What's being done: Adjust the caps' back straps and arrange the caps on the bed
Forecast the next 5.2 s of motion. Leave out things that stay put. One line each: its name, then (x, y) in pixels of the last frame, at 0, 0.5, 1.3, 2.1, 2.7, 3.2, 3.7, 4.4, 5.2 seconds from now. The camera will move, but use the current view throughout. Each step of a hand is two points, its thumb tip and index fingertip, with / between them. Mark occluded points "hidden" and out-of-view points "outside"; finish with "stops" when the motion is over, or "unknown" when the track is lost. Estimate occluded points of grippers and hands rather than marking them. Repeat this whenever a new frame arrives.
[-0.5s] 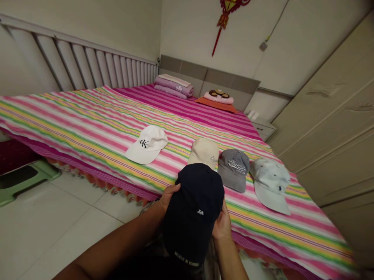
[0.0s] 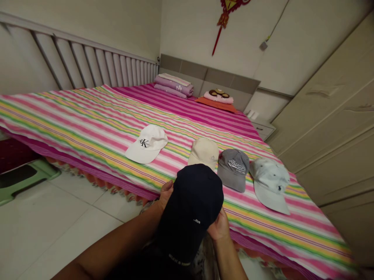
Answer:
navy baseball cap: (193, 207) (190, 205) (194, 207) (194, 219) (189, 222) (192, 231) (192, 235) (194, 243) (194, 243)
left hand: (174, 181)/(184, 182) (171, 179)/(183, 180) (177, 171)/(189, 177) (172, 181)/(177, 184) (166, 189)/(173, 187) (181, 191)/(192, 189) (190, 195)/(196, 194) (196, 202)/(201, 204) (197, 193)/(203, 205)
right hand: (213, 197)/(209, 194) (223, 194)/(213, 191) (226, 193)/(218, 191) (230, 200)/(222, 197) (225, 212)/(215, 205) (222, 205)/(212, 206) (218, 205)/(216, 210) (206, 204)/(206, 212) (209, 204)/(209, 211)

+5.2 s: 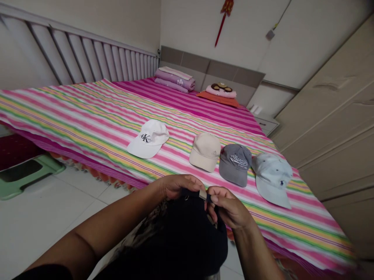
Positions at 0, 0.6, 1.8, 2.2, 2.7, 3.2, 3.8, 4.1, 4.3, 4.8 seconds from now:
navy baseball cap: (196, 235) (194, 233) (191, 213) (191, 209) (186, 204) (175, 170) (171, 179) (171, 181) (171, 182) (173, 179)
left hand: (199, 187)/(205, 198) (200, 190)/(203, 197) (188, 168)/(189, 170) (179, 168)/(182, 171) (159, 196)/(167, 193) (158, 171)/(161, 162) (156, 168)/(162, 165) (157, 167)/(163, 166) (157, 168)/(162, 166) (155, 168)/(158, 166)
right hand: (211, 198)/(210, 204) (210, 196)/(210, 202) (221, 190)/(211, 190) (220, 192)/(214, 185) (211, 183)/(209, 178) (200, 156)/(195, 153) (189, 173)/(188, 173) (189, 180)/(185, 179) (190, 196)/(187, 193) (189, 197)/(186, 184)

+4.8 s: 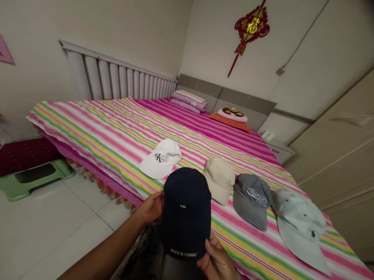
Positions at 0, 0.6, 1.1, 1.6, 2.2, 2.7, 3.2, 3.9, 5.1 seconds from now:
navy baseball cap: (186, 211) (196, 168) (186, 160) (186, 162) (189, 162) (192, 162) (195, 164) stops
white CK baseball cap: (162, 158) (159, 152) (141, 161) (148, 165) (153, 168) (157, 171) (163, 175) (203, 219) outside
left hand: (166, 192)/(169, 190) (152, 168)/(150, 168) (137, 185)/(134, 181) (143, 189)/(140, 186) unknown
right hand: (204, 239)/(200, 218) (207, 185)/(210, 180) (191, 171)/(190, 171) (191, 175)/(189, 174) unknown

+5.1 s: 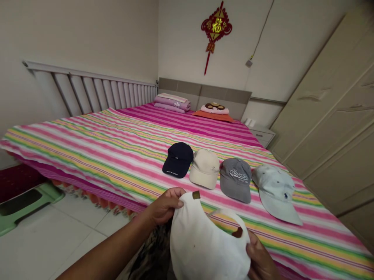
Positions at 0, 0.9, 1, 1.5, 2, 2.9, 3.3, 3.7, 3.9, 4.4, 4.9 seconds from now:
white CK baseball cap: (207, 245) (187, 254) (186, 256) (182, 257) (184, 259) (188, 260) (187, 264) (190, 264) (190, 263) (190, 266) (190, 268)
left hand: (184, 204)/(187, 201) (188, 210)/(185, 208) (186, 210)/(185, 208) (185, 211)/(184, 209) (188, 209)/(188, 208) (199, 213)/(195, 207) (195, 213)/(195, 211) (190, 206)/(189, 206) (188, 204)/(187, 205) (187, 204)/(184, 205) (189, 206)/(185, 207)
right hand: (246, 244)/(234, 232) (238, 229)/(235, 239) (237, 231)/(234, 238) (236, 229)/(231, 231) (229, 228)/(226, 231) (198, 213)/(198, 208) (206, 209)/(199, 217) (210, 206)/(212, 217) (208, 210)/(212, 222) (205, 215)/(211, 225) (205, 215)/(211, 226)

